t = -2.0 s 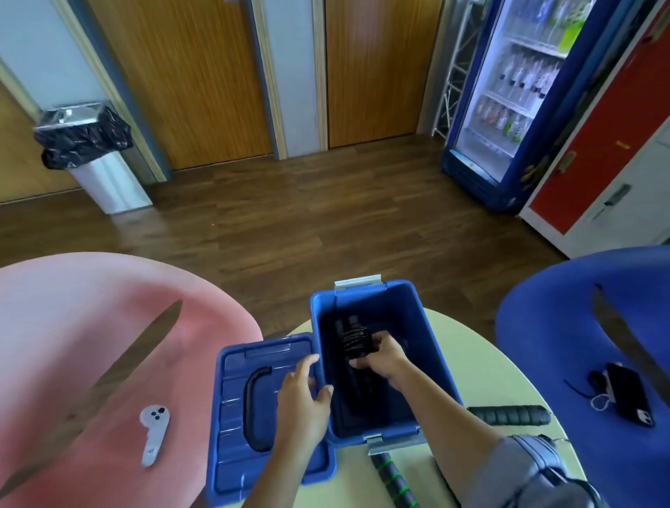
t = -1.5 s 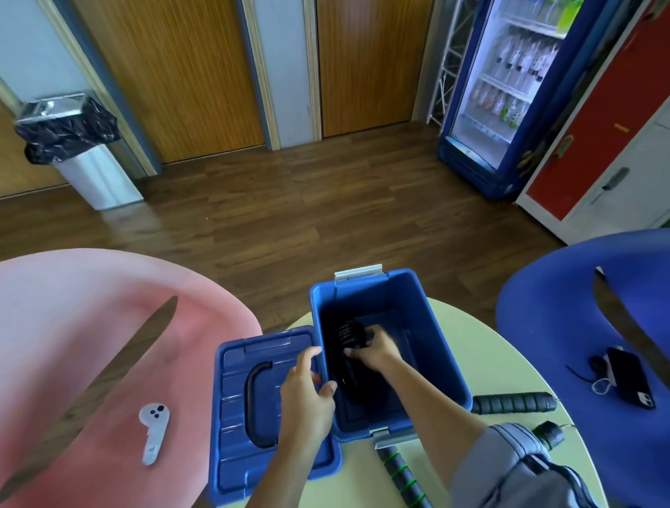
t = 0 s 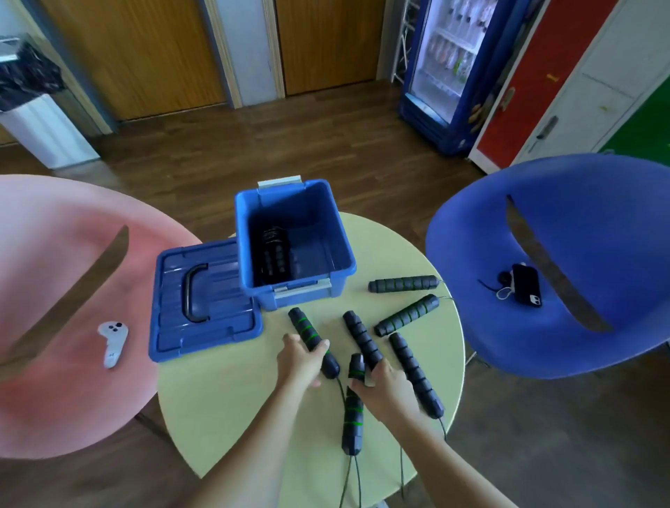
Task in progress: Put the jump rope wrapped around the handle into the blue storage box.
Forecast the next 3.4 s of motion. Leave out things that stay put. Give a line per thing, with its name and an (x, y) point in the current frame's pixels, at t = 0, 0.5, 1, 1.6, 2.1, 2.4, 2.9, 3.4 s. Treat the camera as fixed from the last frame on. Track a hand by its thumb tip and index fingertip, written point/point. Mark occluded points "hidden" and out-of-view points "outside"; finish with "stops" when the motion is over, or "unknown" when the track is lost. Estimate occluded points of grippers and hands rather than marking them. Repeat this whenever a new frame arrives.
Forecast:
jump rope with green-striped handles: (335, 375) (330, 376) (325, 363) (297, 324) (280, 321) (248, 302) (231, 287) (206, 270)
left hand: (327, 340)/(301, 338) (321, 346)/(295, 335) (312, 390)/(306, 357) (264, 371)/(247, 328) (199, 370)/(221, 318) (193, 358)/(167, 336) (171, 353)/(207, 338) (107, 329)/(163, 297)
right hand: (350, 377)/(375, 375) (351, 391)/(368, 402) (328, 357)/(322, 371) (252, 355)/(259, 351) (184, 357)/(211, 347) (170, 329)/(206, 333) (80, 223)/(152, 264) (16, 152)/(108, 166)

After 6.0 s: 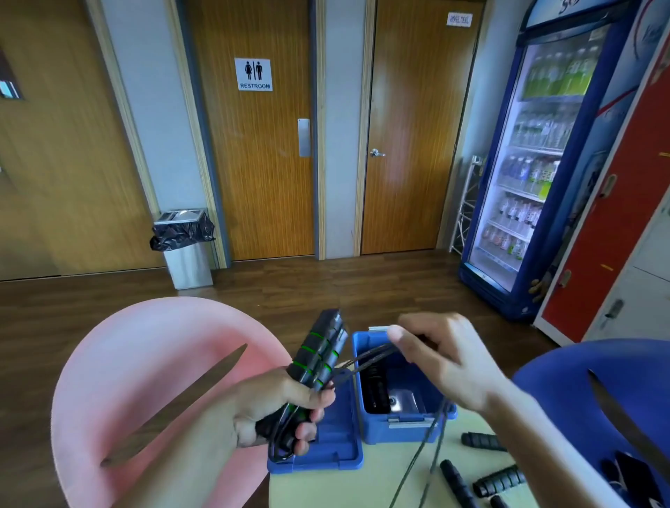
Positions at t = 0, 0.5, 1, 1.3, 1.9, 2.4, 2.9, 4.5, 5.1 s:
jump rope with green-striped handles: hidden hidden (302, 325) (329, 353) (303, 327) (285, 331) (308, 351) (272, 338) (331, 386)

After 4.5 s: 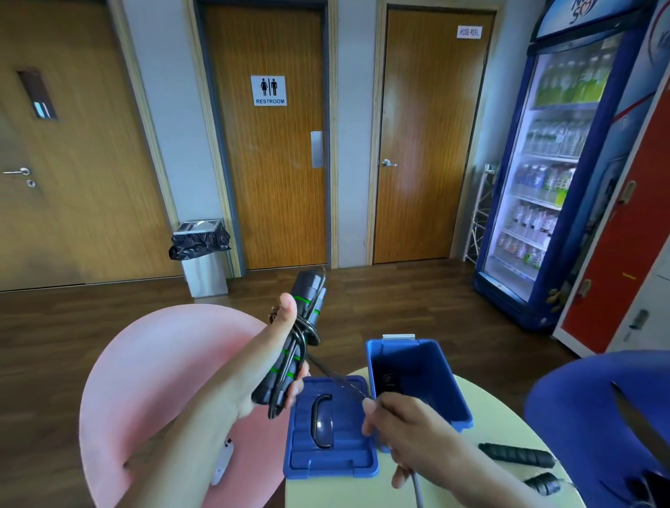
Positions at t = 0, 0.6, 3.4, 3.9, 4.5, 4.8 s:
jump rope with green-striped handles: (293, 340) (350, 385) (345, 374) (311, 362) (345, 363) (346, 360)
right hand: (362, 403)/(364, 437) (312, 351)/(324, 354) (366, 356)/(374, 371) (397, 371)/(395, 367) (409, 309)/(409, 331) (407, 304)/(392, 322)

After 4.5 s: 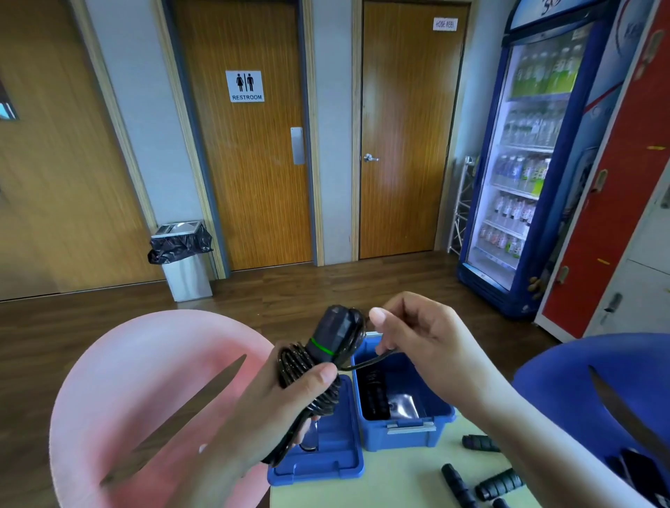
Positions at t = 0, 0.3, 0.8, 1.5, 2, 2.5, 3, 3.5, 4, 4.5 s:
jump rope with green-striped handles: (312, 372) (311, 369) (311, 356) (311, 347) (304, 349) (295, 351) (297, 350) (304, 348) (305, 344) (307, 341)
left hand: (329, 373)/(316, 364) (336, 386)/(315, 359) (344, 378)/(309, 352) (348, 372)/(300, 342) (342, 378)/(295, 342) (336, 375)/(282, 341) (332, 373)/(286, 342) (339, 367)/(293, 342) (343, 361)/(300, 340) (341, 363)/(292, 329)
right hand: (374, 313)/(378, 335) (373, 307)/(360, 326) (364, 316)/(365, 313) (358, 328)/(363, 292) (338, 333)/(353, 302) (324, 327)/(331, 291) (320, 321)/(316, 290) (311, 340)/(310, 308) (317, 342)/(339, 288) (323, 310)/(345, 291)

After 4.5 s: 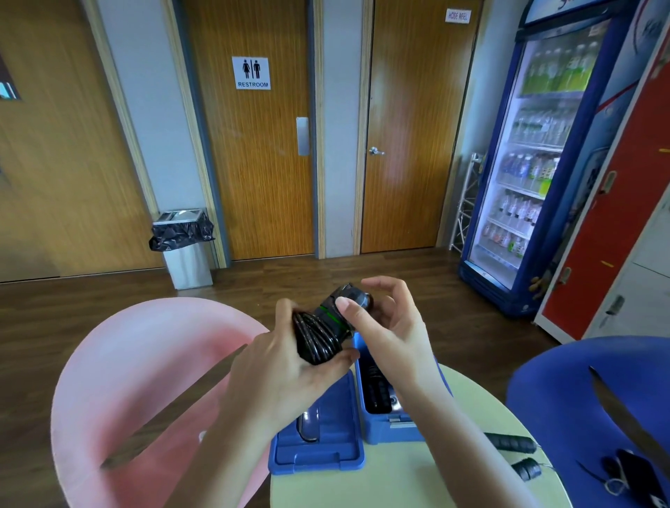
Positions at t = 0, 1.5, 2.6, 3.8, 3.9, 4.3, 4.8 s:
jump rope with green-striped handles: (319, 333) (335, 336) (357, 339) (418, 350) (427, 347) (454, 335) (419, 342)
left hand: (356, 357)/(303, 321) (368, 366)/(325, 311) (320, 310)/(317, 328) (381, 319)/(377, 339) (391, 317)/(387, 337) (407, 328)/(415, 343) (396, 352)/(400, 355)
right hand: (337, 302)/(358, 284) (375, 262)/(351, 303) (391, 285)/(402, 322) (449, 320)/(451, 339) (456, 318)/(456, 335) (483, 290)/(473, 298) (419, 356)/(432, 341)

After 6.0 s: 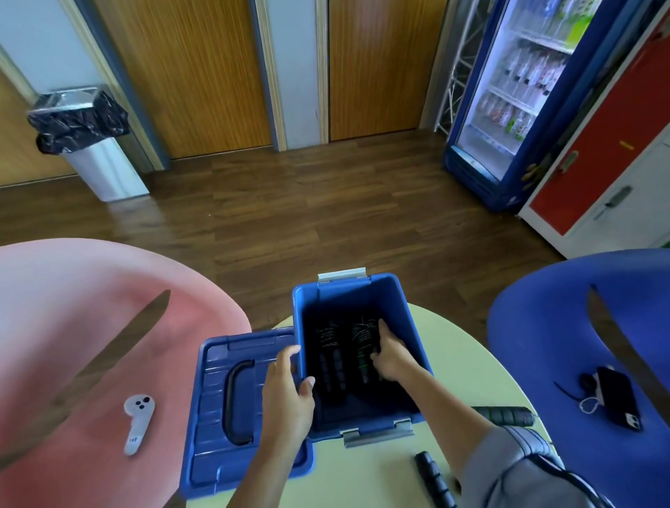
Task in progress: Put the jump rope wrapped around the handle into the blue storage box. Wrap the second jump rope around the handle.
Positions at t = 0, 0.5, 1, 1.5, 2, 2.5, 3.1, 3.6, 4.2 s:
jump rope with black foam handles: (435, 481) (435, 481) (435, 481) outside outside outside outside outside outside
left hand: (309, 379)/(301, 348) (301, 381)/(292, 352) outside (462, 502)/(421, 485) outside outside outside outside outside
right hand: (375, 354)/(385, 317) (407, 333)/(401, 310) (533, 499)/(532, 490) outside outside outside outside outside outside

